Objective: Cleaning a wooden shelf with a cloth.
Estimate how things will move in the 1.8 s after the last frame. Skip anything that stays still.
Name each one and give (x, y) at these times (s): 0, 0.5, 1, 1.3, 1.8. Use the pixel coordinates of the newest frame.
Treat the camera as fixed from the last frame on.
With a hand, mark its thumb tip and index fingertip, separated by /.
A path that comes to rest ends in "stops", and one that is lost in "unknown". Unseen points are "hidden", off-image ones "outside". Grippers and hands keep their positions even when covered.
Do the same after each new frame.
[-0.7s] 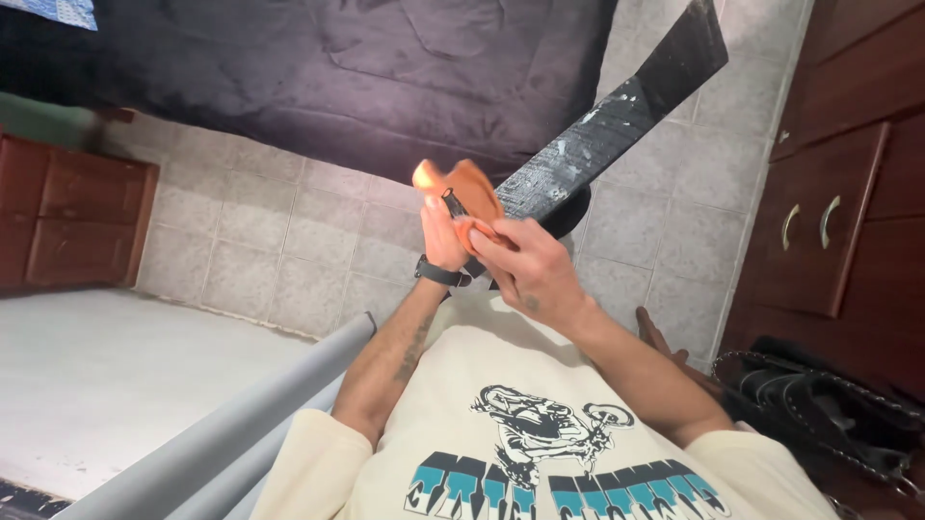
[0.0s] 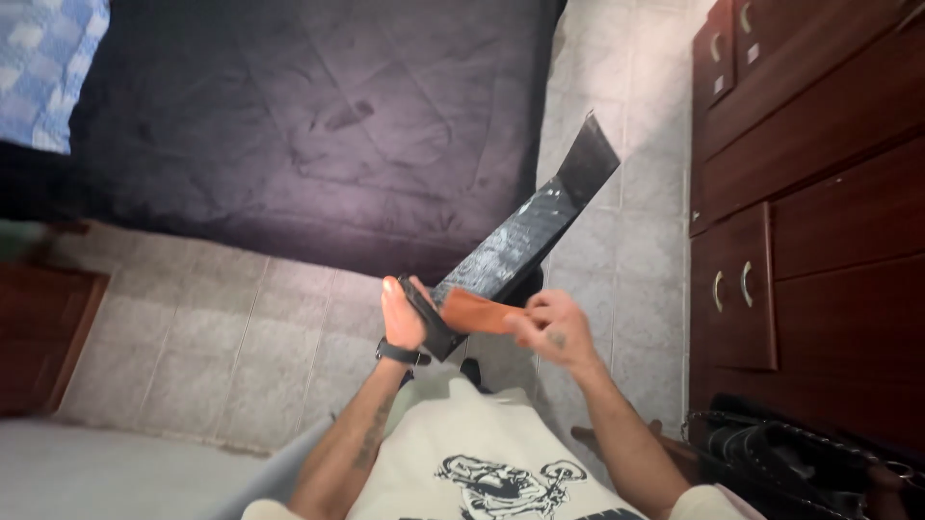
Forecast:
black wooden shelf: (512, 248) (519, 243) (526, 246) (505, 243) (435, 258)
orange cloth: (481, 313) (597, 253) (585, 244) (572, 237) (568, 221)
left hand: (419, 283)/(418, 296) (394, 270)/(428, 301) (399, 269)/(429, 298) (369, 259)/(405, 291) (216, 288)/(295, 308)
right hand: (510, 321)/(520, 318) (588, 233)/(614, 219) (589, 208)/(583, 218) (581, 205)/(577, 210) (565, 193)/(573, 205)

